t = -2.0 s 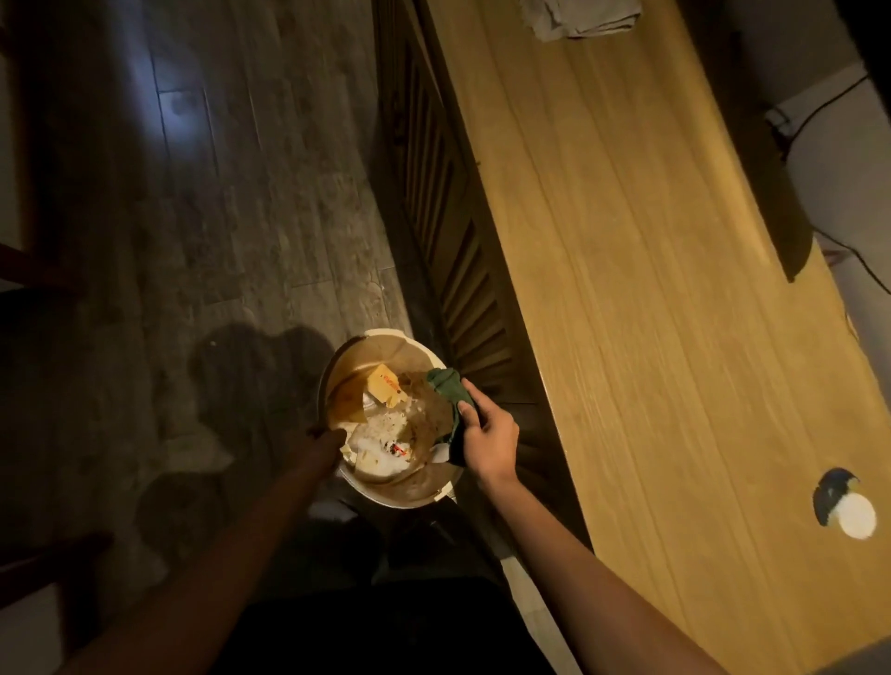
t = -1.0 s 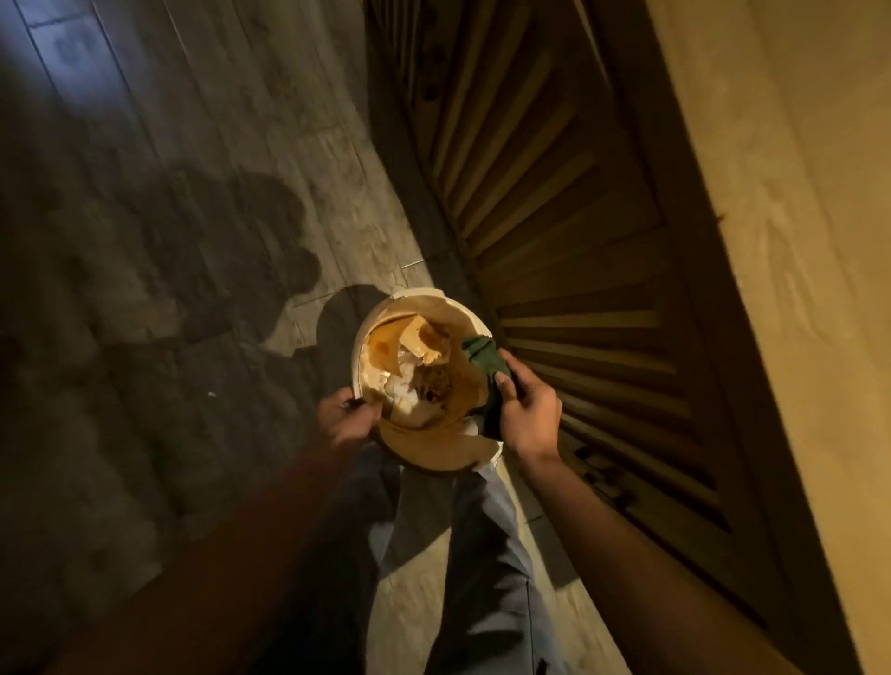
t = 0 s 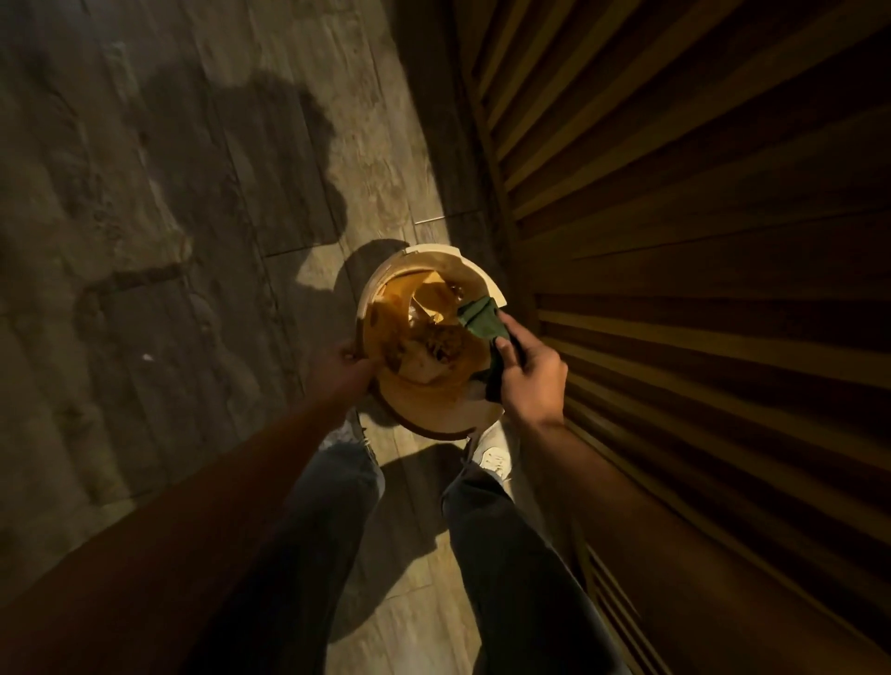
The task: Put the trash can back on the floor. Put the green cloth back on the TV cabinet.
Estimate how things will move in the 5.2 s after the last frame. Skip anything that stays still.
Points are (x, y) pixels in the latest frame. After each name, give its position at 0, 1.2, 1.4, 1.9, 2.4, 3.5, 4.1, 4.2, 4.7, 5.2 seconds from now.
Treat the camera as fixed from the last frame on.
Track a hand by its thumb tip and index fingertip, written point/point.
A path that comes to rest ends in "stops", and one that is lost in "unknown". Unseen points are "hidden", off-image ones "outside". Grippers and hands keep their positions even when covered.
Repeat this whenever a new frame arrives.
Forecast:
green cloth: (484, 327) (484, 484) outside hidden hidden hidden hidden hidden hidden hidden
left hand: (381, 361)/(382, 352) (405, 421)/(490, 431) unknown
right hand: (503, 344)/(501, 314) (555, 536)/(529, 444) outside/(756, 641) unknown

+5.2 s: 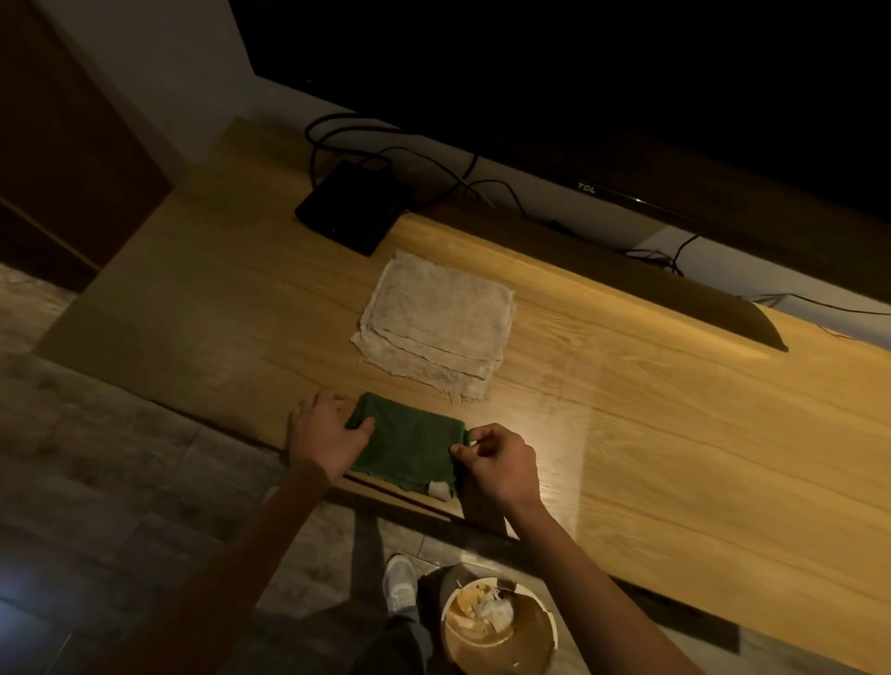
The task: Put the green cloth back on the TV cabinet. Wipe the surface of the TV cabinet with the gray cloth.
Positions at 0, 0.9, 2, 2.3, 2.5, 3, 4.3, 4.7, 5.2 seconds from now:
gray cloth: (436, 326) (439, 325) (648, 533) (631, 525) (642, 529) (634, 468) (653, 466) (684, 559) (694, 516)
left hand: (370, 421)/(347, 402) (406, 309)/(405, 301) (600, 508)/(585, 464) (559, 503)/(552, 464) (561, 469)/(563, 438) (569, 394)/(565, 363) (558, 389)/(553, 355) (580, 426)/(574, 386) (641, 432)/(625, 394)
right hand: (455, 445)/(468, 443) (479, 336)/(479, 338) (727, 553)/(743, 518) (694, 551)/(717, 517) (623, 531)/(622, 486) (589, 466)/(593, 426) (608, 482)/(603, 439) (643, 562)/(633, 518) (645, 486)/(656, 447)

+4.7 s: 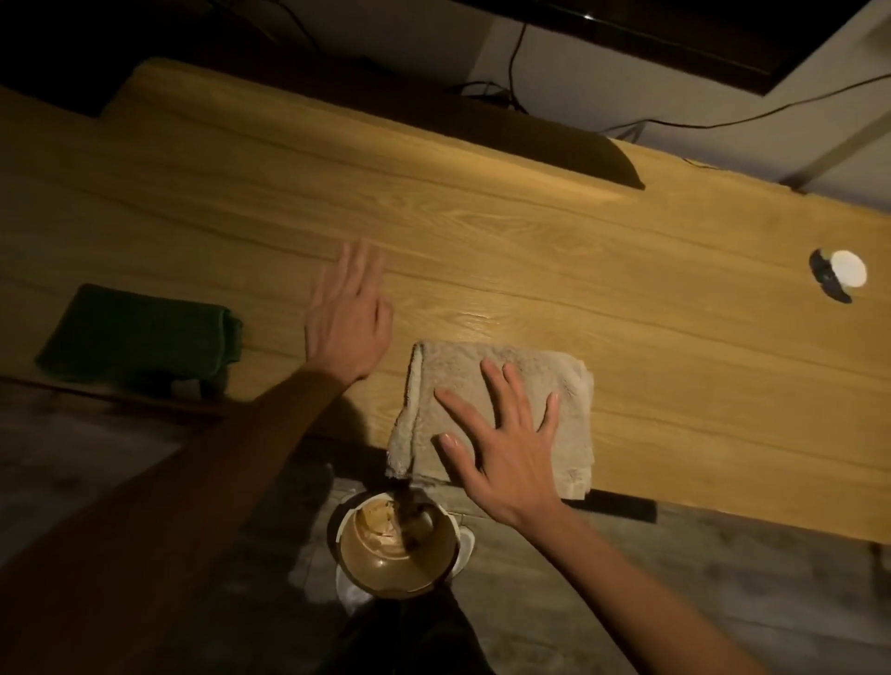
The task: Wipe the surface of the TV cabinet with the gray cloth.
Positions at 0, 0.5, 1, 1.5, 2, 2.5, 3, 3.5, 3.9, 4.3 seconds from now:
gray cloth: (493, 420) (516, 376) (559, 240) (572, 166) (591, 251) (646, 471) (647, 441) (650, 339) (657, 232) (660, 193)
left hand: (384, 294)/(376, 248) (451, 289)/(441, 252) (496, 276)/(463, 237) (499, 286)/(468, 237) (491, 280)/(470, 234) (544, 337)/(540, 292) (559, 330)/(557, 287) (557, 324)/(560, 282) (578, 295)/(573, 256) (578, 293)/(575, 252)
right hand: (446, 431)/(443, 387) (461, 351)/(478, 308) (514, 214)/(528, 186) (536, 144)/(553, 188) (545, 248)/(548, 210) (590, 496)/(593, 434) (586, 432)/(593, 383) (597, 312)/(605, 273) (620, 198)/(622, 181) (629, 173)/(634, 142)

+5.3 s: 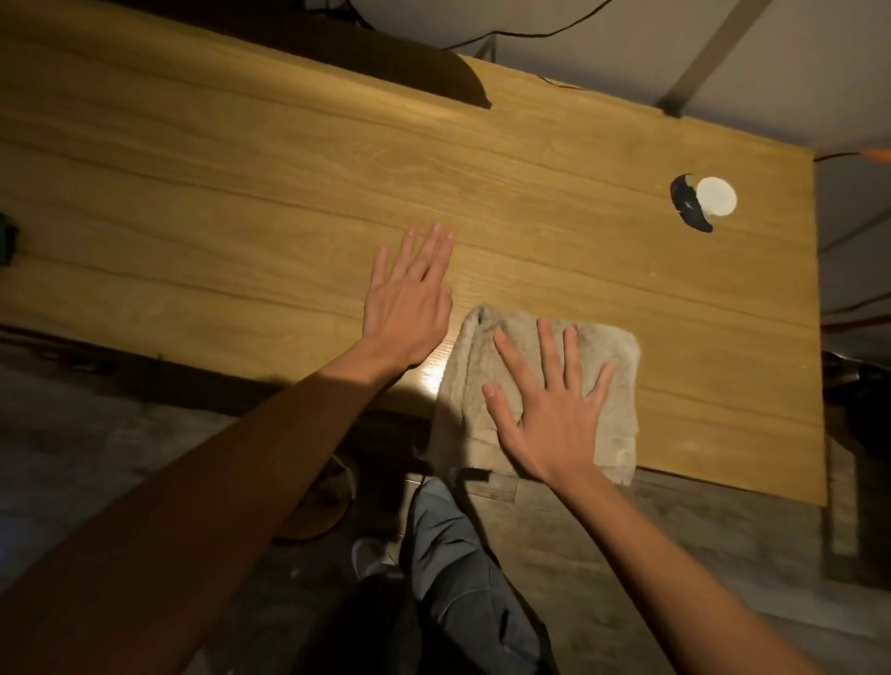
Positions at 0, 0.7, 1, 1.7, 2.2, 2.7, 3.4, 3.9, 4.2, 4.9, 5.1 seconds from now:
gray cloth: (536, 397) (571, 302) (580, 211) (589, 137) (601, 290) (653, 404) (691, 209) (697, 168) (740, 175) (753, 281) (755, 335)
left hand: (444, 284)/(442, 231) (491, 244)/(482, 209) (491, 246)/(483, 207) (487, 250)/(482, 207) (497, 255)/(494, 218) (565, 287)/(568, 243) (608, 213)/(604, 176) (602, 217)/(602, 178) (601, 219)/(601, 178) (627, 264)/(630, 224) (631, 295)/(635, 256)
right hand: (493, 385)/(506, 336) (521, 272)/(534, 234) (540, 176)/(553, 149) (557, 116)/(562, 92) (562, 276)/(571, 237) (603, 388)/(614, 340) (647, 185)/(650, 154) (663, 140)/(663, 115) (713, 148)/(713, 124) (735, 264)/(751, 234) (735, 316)/(758, 284)

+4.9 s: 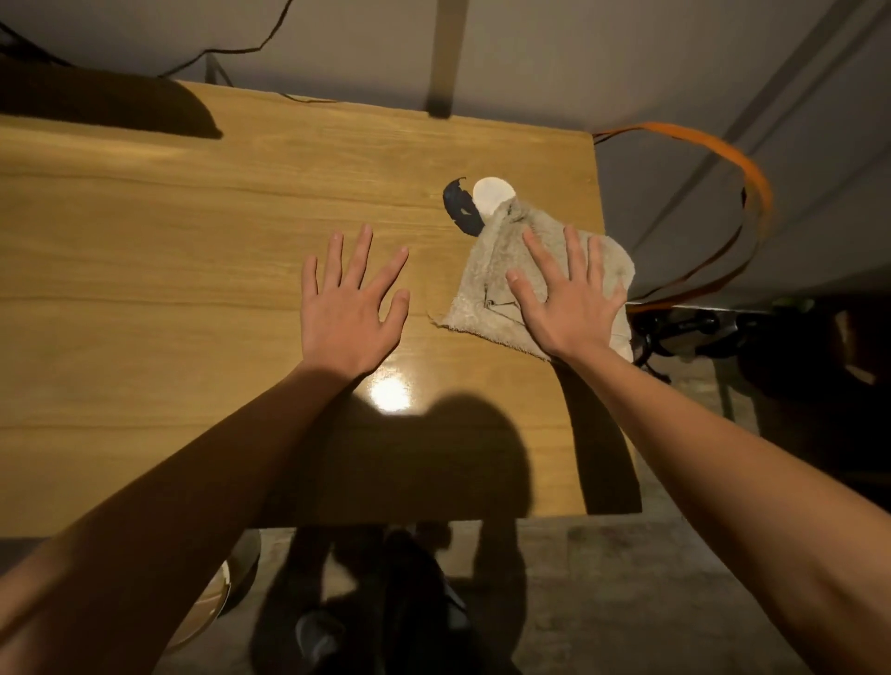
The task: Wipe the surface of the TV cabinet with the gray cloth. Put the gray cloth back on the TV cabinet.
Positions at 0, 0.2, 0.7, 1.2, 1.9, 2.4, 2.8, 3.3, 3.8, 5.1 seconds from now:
gray cloth: (540, 283) (547, 341) (532, 460) (448, 513) outside outside outside outside outside outside
left hand: (400, 289)/(397, 245) (407, 324)/(407, 279) (415, 490)/(422, 427) (412, 562)/(420, 541) outside/(211, 648) outside outside unknown
right hand: (513, 269)/(532, 232) (520, 326)/(542, 285) (488, 449)/(523, 404) (424, 525)/(433, 464) outside/(235, 594) outside outside outside outside outside

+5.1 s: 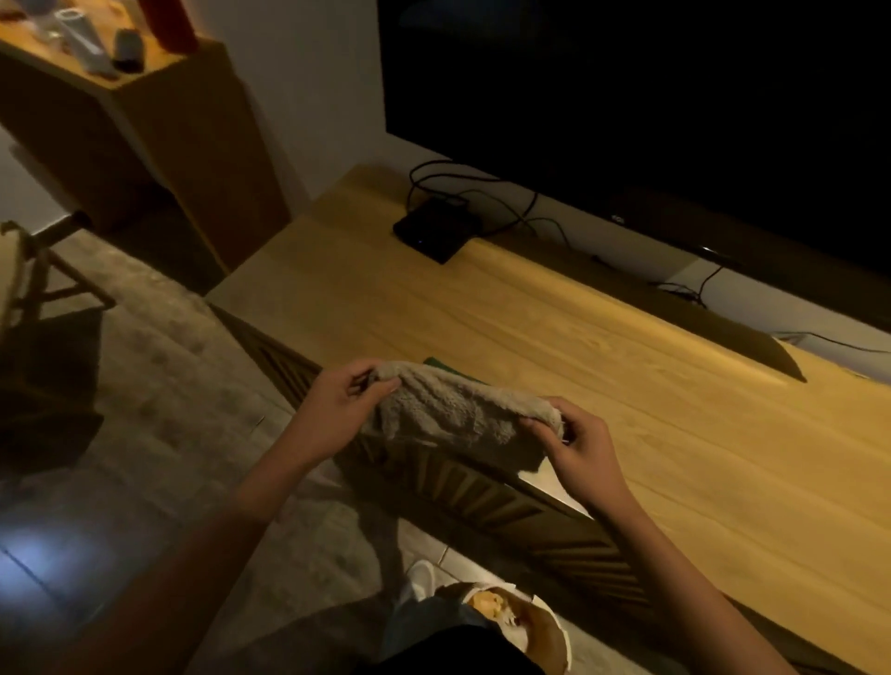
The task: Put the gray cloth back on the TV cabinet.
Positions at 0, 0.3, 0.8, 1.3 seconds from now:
gray cloth: (464, 412) (490, 343) (483, 315) (484, 324)
left hand: (395, 381)/(402, 381) (434, 309)/(442, 306) (460, 267)/(456, 271) (473, 271)/(468, 273)
right hand: (525, 420)/(516, 405) (550, 359)/(542, 345) (538, 308)/(541, 308) (541, 308)/(550, 313)

